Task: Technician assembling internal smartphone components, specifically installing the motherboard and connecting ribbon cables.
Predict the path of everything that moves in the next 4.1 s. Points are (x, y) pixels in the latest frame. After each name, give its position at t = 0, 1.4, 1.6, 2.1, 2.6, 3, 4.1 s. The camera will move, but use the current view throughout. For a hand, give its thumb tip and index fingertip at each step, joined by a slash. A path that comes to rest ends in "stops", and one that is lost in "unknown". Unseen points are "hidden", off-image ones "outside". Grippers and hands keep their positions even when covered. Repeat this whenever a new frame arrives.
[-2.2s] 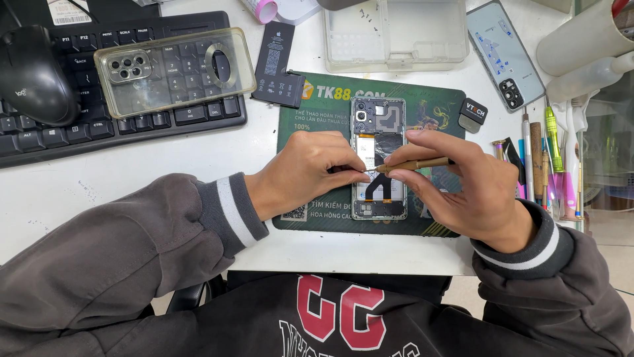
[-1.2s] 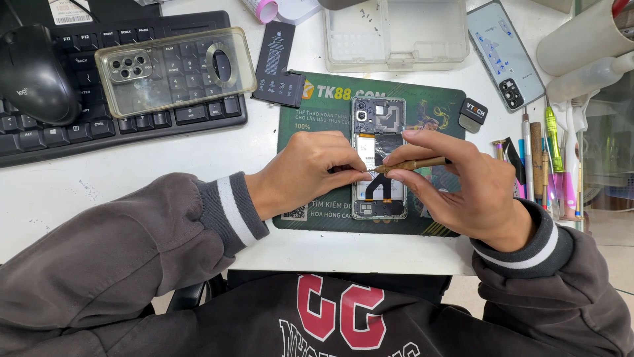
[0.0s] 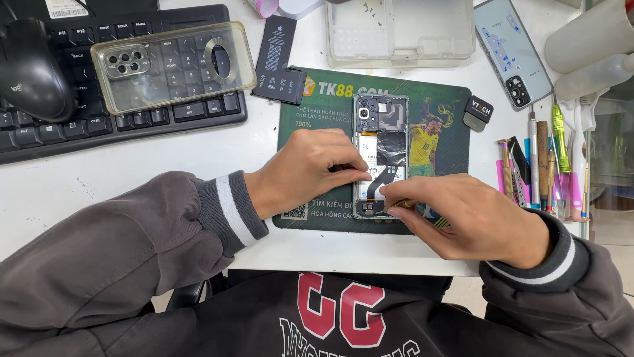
brown precision screwdriver: (405, 203) hidden hidden hidden (441, 159) (425, 164) (423, 168)
right hand: (395, 215)/(388, 195) (385, 219)/(397, 212) (389, 219)/(389, 214) (384, 219)/(387, 209) (418, 164)/(463, 118) (404, 172)/(438, 132) (401, 175)/(428, 138)

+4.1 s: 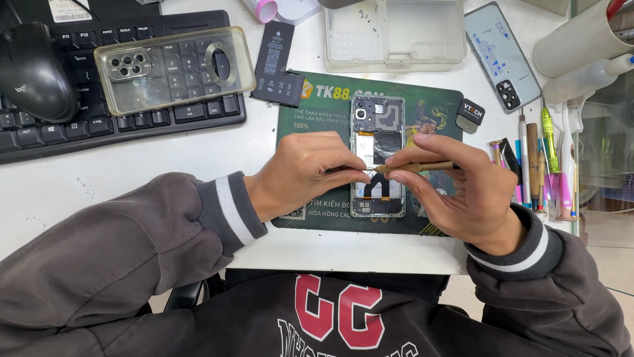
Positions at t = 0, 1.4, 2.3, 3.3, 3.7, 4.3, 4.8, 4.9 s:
brown precision screwdriver: (416, 167) (418, 170) (420, 195) hidden hidden hidden hidden hidden
right hand: (396, 174)/(421, 138) (399, 177)/(424, 142) (405, 204)/(401, 186) (398, 208)/(406, 198) (399, 209)/(392, 195) (391, 213)/(390, 198) (392, 207)/(395, 199) (387, 206)/(398, 199)

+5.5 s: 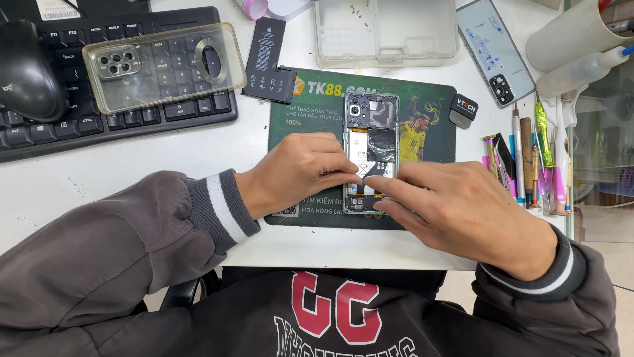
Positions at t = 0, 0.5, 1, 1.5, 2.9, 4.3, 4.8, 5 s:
brown precision screwdriver: hidden (414, 197) (412, 171) (403, 169) (399, 171) (412, 201) hidden hidden
left hand: (359, 181)/(352, 174) (360, 183)/(351, 176) (362, 186)/(348, 177) (362, 188)/(349, 178) (361, 187)/(349, 177) (359, 164)/(337, 169) (362, 178)/(342, 169) (361, 189)/(344, 176)
right hand: (382, 203)/(374, 182) (393, 209)/(390, 168) (395, 176)/(427, 142) (387, 175)/(414, 142) (380, 178)/(404, 148) (398, 205)/(404, 187) (393, 213)/(381, 210) (420, 213)/(379, 211)

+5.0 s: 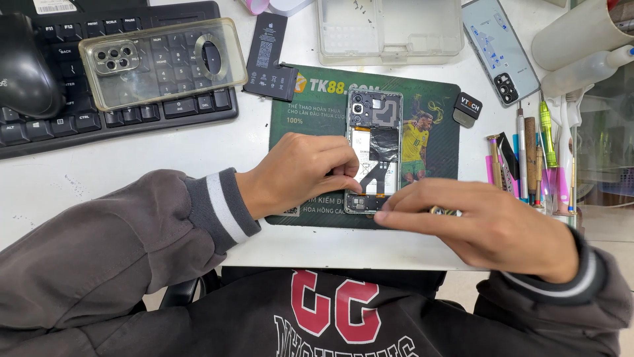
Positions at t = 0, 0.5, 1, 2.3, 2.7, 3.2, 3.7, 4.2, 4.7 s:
brown precision screwdriver: hidden hidden hidden (410, 162) (407, 161) (403, 169) (406, 169) (477, 165) (436, 175)
left hand: (362, 189)/(345, 176) (366, 186)/(338, 177) (367, 183)/(335, 180) (368, 177)/(341, 168) (367, 175)/(339, 168) (368, 175)/(339, 167) (374, 200)/(352, 156) (369, 218)/(371, 176) (365, 208)/(383, 179)
right hand: (423, 215)/(381, 212) (387, 215)/(387, 200) (385, 211)/(382, 197) (394, 168)/(421, 134) (391, 168)/(418, 134) (382, 176)/(410, 150) (393, 176)/(420, 148) (468, 165)/(504, 132) (422, 180)/(433, 148)

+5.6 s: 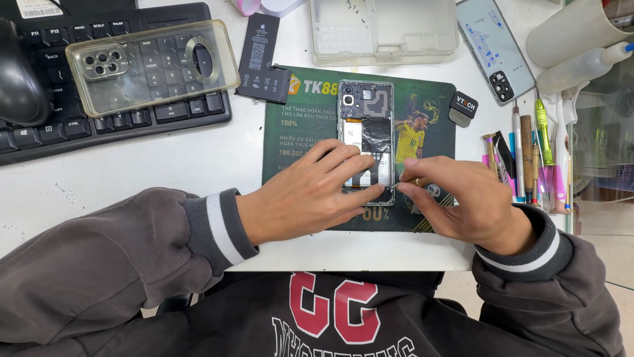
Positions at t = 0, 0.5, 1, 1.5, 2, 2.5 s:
brown precision screwdriver: (416, 182) (400, 187) hidden hidden hidden hidden
right hand: (404, 187)/(410, 167) (426, 204)/(418, 199) (400, 187)/(400, 177) (399, 184)/(405, 178) (398, 189)/(387, 173) (402, 189)/(389, 176)

